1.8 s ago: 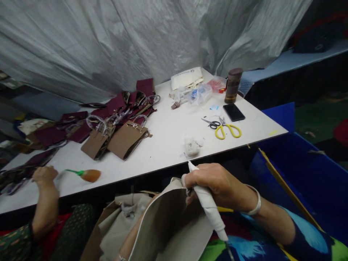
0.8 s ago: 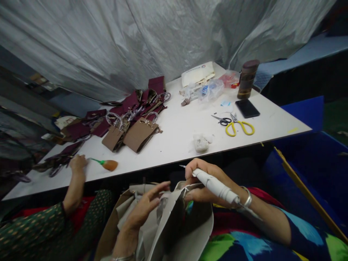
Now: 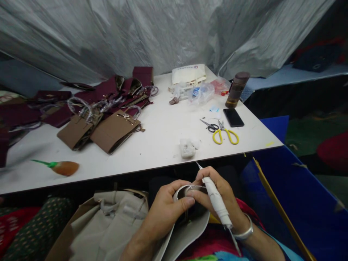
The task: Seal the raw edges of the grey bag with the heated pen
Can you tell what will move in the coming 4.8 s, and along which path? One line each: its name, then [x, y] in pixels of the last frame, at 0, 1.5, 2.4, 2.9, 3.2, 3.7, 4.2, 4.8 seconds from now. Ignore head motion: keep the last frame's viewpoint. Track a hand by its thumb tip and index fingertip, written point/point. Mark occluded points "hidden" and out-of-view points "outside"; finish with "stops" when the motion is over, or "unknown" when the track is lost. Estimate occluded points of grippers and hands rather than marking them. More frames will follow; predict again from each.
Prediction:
grey leather bag: [185, 225] [186, 184] [186, 186] [189, 190] [191, 191] [188, 186] [184, 185] [183, 185]
white wrapped heated pen: [216, 201] [208, 155] [213, 146] [212, 150] [212, 150] [213, 148] [205, 153] [212, 144]
left hand: [196, 199]/[196, 190] [189, 163]/[187, 168] [190, 165]/[189, 169] [194, 167]/[193, 172] [196, 170]/[195, 174] [190, 163]/[188, 169] [185, 161]/[184, 167] [185, 161]/[185, 167]
right hand: [190, 192]/[197, 184] [194, 153]/[194, 149] [200, 147]/[199, 151] [200, 152]/[200, 158] [199, 153]/[200, 160] [199, 146]/[199, 150] [192, 151]/[192, 151] [199, 145]/[198, 151]

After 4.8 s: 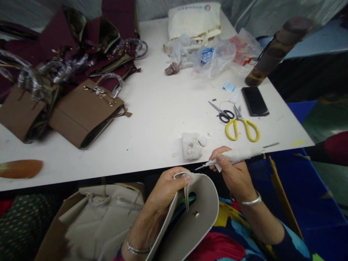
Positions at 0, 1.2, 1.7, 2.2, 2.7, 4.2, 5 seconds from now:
grey leather bag: [189, 214] [196, 233] outside outside hidden outside outside
white wrapped heated pen: [237, 155] [254, 235] [268, 236] outside outside [203, 260] outside
left hand: [193, 177]/[189, 178] [204, 186]/[198, 184] [222, 216]/[210, 206] [172, 229]/[162, 205] unknown
right hand: [215, 155]/[211, 161] [216, 216]/[216, 208] [238, 212]/[230, 204] [275, 232]/[265, 220] outside outside outside

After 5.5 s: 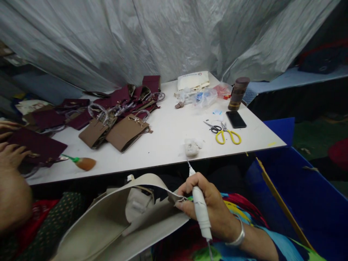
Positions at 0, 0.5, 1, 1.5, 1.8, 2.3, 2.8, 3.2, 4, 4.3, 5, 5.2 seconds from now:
grey leather bag: [122, 221] [144, 215] [157, 226] [159, 218] [172, 199] [174, 186] [185, 183] [186, 182] [185, 188] [187, 190] [190, 189] [187, 185]
white wrapped heated pen: [200, 207] [194, 187] [200, 183] [199, 180] [197, 177] [221, 155] [213, 153] [209, 153] [215, 150] [215, 152] [212, 150] [216, 147]
right hand: [180, 205]/[187, 194] [181, 186]/[187, 180] [179, 184]/[190, 175] [184, 177]/[190, 174] [183, 171]/[187, 171] [207, 149]/[206, 151] [200, 150]/[201, 149] [197, 151]/[197, 148] [202, 151]/[201, 155] [201, 154]/[202, 158] [202, 152]/[203, 159] [204, 145]/[203, 149]

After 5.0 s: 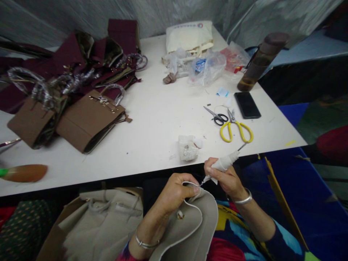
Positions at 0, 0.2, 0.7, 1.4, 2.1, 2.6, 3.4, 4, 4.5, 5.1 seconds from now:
grey leather bag: [189, 226] [184, 220] [179, 221] [176, 226] [179, 228] [182, 230] [189, 254] [194, 260] outside outside
white wrapped heated pen: [222, 164] [230, 161] [215, 165] [225, 161] [218, 165] [220, 171] [237, 206] [243, 216] [248, 226] [259, 231]
left hand: [201, 192]/[198, 192] [192, 182]/[189, 184] [185, 181]/[184, 183] [186, 182]/[185, 182] [190, 184]/[189, 183] [192, 184]/[189, 184] [205, 196]/[204, 194] [218, 208]/[215, 196] [226, 215]/[225, 198] [234, 222]/[224, 200]
right hand: [208, 168]/[208, 175] [210, 156]/[207, 159] [197, 159]/[196, 158] [205, 161]/[203, 164] [199, 170]/[199, 173] [198, 176]/[199, 179] [216, 195]/[216, 191] [220, 208]/[224, 198] [226, 209]/[229, 204] [233, 217]/[236, 210]

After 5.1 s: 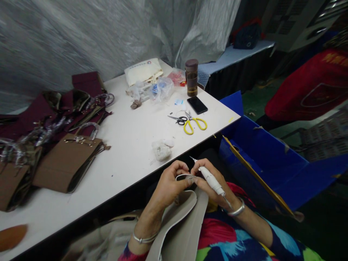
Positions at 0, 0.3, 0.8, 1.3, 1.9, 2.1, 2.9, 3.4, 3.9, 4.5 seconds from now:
grey leather bag: [182, 221] [183, 221] [176, 212] [172, 206] [169, 206] [168, 208] [173, 213] [176, 207] [172, 205] [164, 221]
white wrapped heated pen: [211, 180] [211, 180] [195, 152] [180, 150] [175, 152] [182, 149] [196, 154] [197, 154] [186, 152] [180, 174]
left hand: [195, 181]/[188, 172] [194, 181]/[189, 177] [184, 178]/[182, 178] [174, 175]/[175, 175] [173, 174]/[173, 174] [173, 173]/[173, 173] [178, 174]/[178, 175] [180, 178]/[180, 178] [173, 177]/[171, 178] [165, 181]/[164, 182]
right hand: [195, 180]/[194, 174] [195, 177]/[195, 172] [180, 151]/[180, 149] [168, 152]/[168, 151] [165, 154]/[165, 152] [169, 151]/[170, 151] [182, 159]/[184, 164] [182, 161]/[185, 167] [173, 154]/[171, 150] [167, 180]/[165, 170]

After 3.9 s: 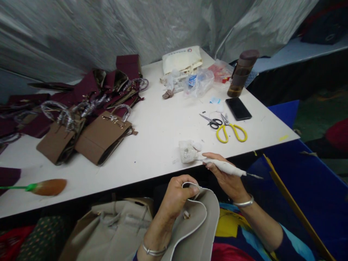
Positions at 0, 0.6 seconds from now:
grey leather bag: [196, 225] [186, 241]
white wrapped heated pen: [224, 167] [212, 191]
left hand: [201, 190]/[198, 190] [191, 191]/[188, 190]
right hand: [207, 164]/[204, 157] [194, 191]/[194, 179]

